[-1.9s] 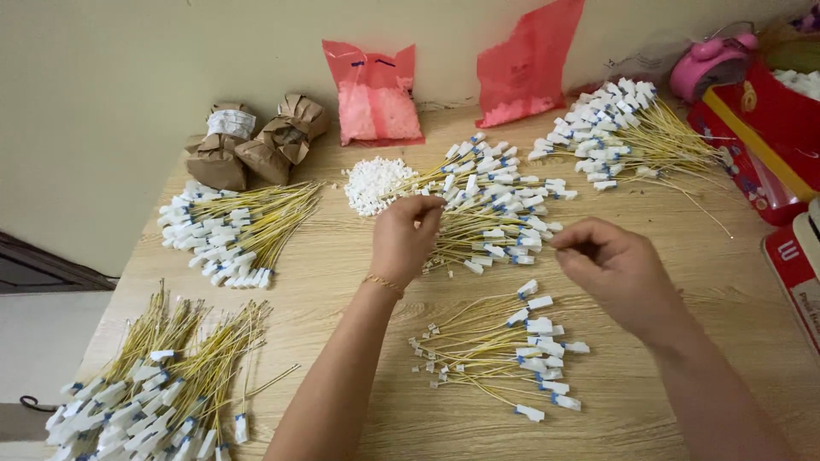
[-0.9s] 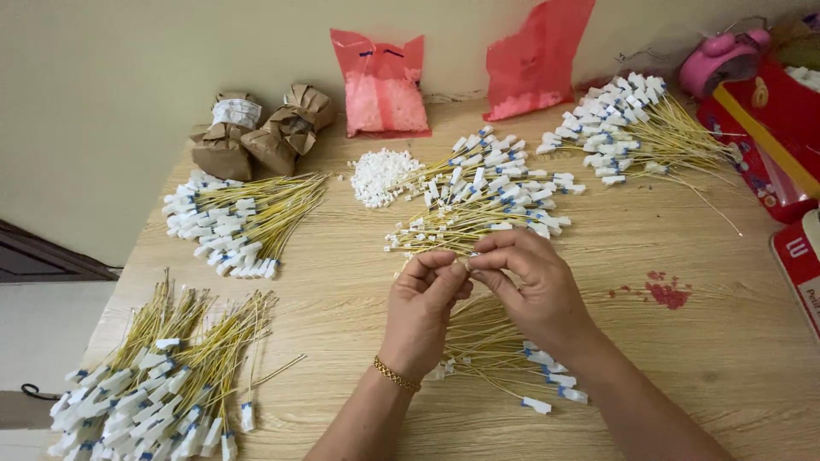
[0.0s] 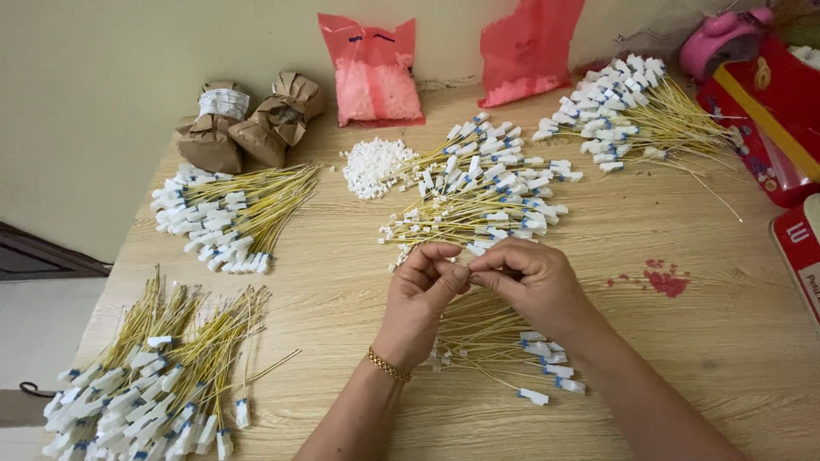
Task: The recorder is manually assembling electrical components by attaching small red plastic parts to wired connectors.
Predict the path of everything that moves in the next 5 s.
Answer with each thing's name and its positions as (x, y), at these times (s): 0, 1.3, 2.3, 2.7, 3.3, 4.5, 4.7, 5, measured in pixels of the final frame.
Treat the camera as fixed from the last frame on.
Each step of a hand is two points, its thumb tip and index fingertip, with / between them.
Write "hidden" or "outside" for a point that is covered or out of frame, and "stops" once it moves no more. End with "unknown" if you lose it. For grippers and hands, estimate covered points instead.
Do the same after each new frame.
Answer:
yellow wire with white connector: hidden hidden (462, 225) (458, 253) (472, 264) (476, 276) stops
left hand: (464, 269)/(456, 250) (440, 228)/(444, 227) (443, 213)/(439, 204) (443, 237)/(441, 231) (462, 261)/(464, 249) (470, 275)/(459, 253) stops
right hand: (474, 272)/(472, 270) (639, 264)/(630, 249) (625, 271)/(631, 266) (614, 252)/(599, 247) (479, 267)/(473, 254) (483, 273)/(476, 271) (483, 273)/(478, 272) (481, 277)/(479, 277)

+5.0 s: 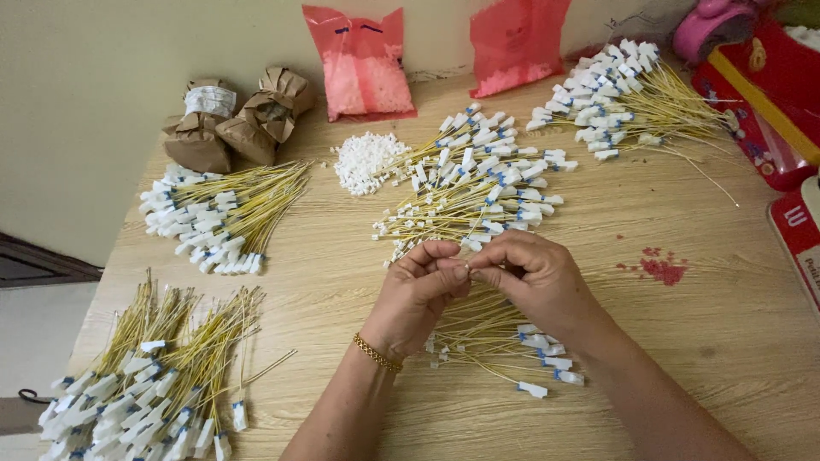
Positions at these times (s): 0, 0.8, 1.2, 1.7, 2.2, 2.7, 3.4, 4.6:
left hand: (465, 270)/(455, 248) (471, 277)/(460, 254) (470, 280)/(458, 247) (468, 296)/(470, 263) (442, 274)/(438, 264) (436, 255)/(433, 255) (446, 258)/(446, 247) (462, 275)/(453, 249)
right hand: (476, 271)/(474, 271) (480, 273)/(476, 272) (490, 284)/(482, 278) (485, 294)/(474, 285) (626, 237)/(633, 231) (612, 226)/(617, 231) (472, 269)/(467, 259) (476, 275)/(470, 278)

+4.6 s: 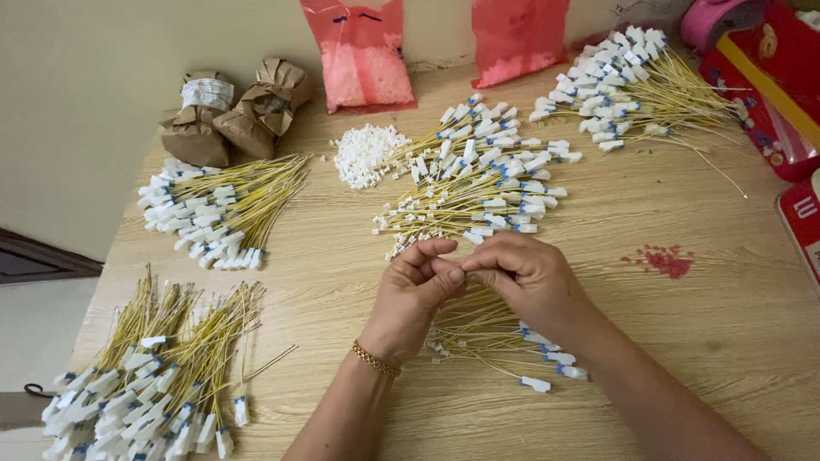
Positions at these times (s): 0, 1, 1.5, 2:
yellow wire with white connector: hidden hidden (452, 205) (454, 225)
left hand: (461, 271)/(452, 244) (432, 252)/(425, 247) (441, 192)/(438, 189) (434, 224)/(436, 217)
right hand: (475, 271)/(469, 274) (557, 246)/(546, 235) (663, 248)/(657, 248) (631, 256)/(638, 257)

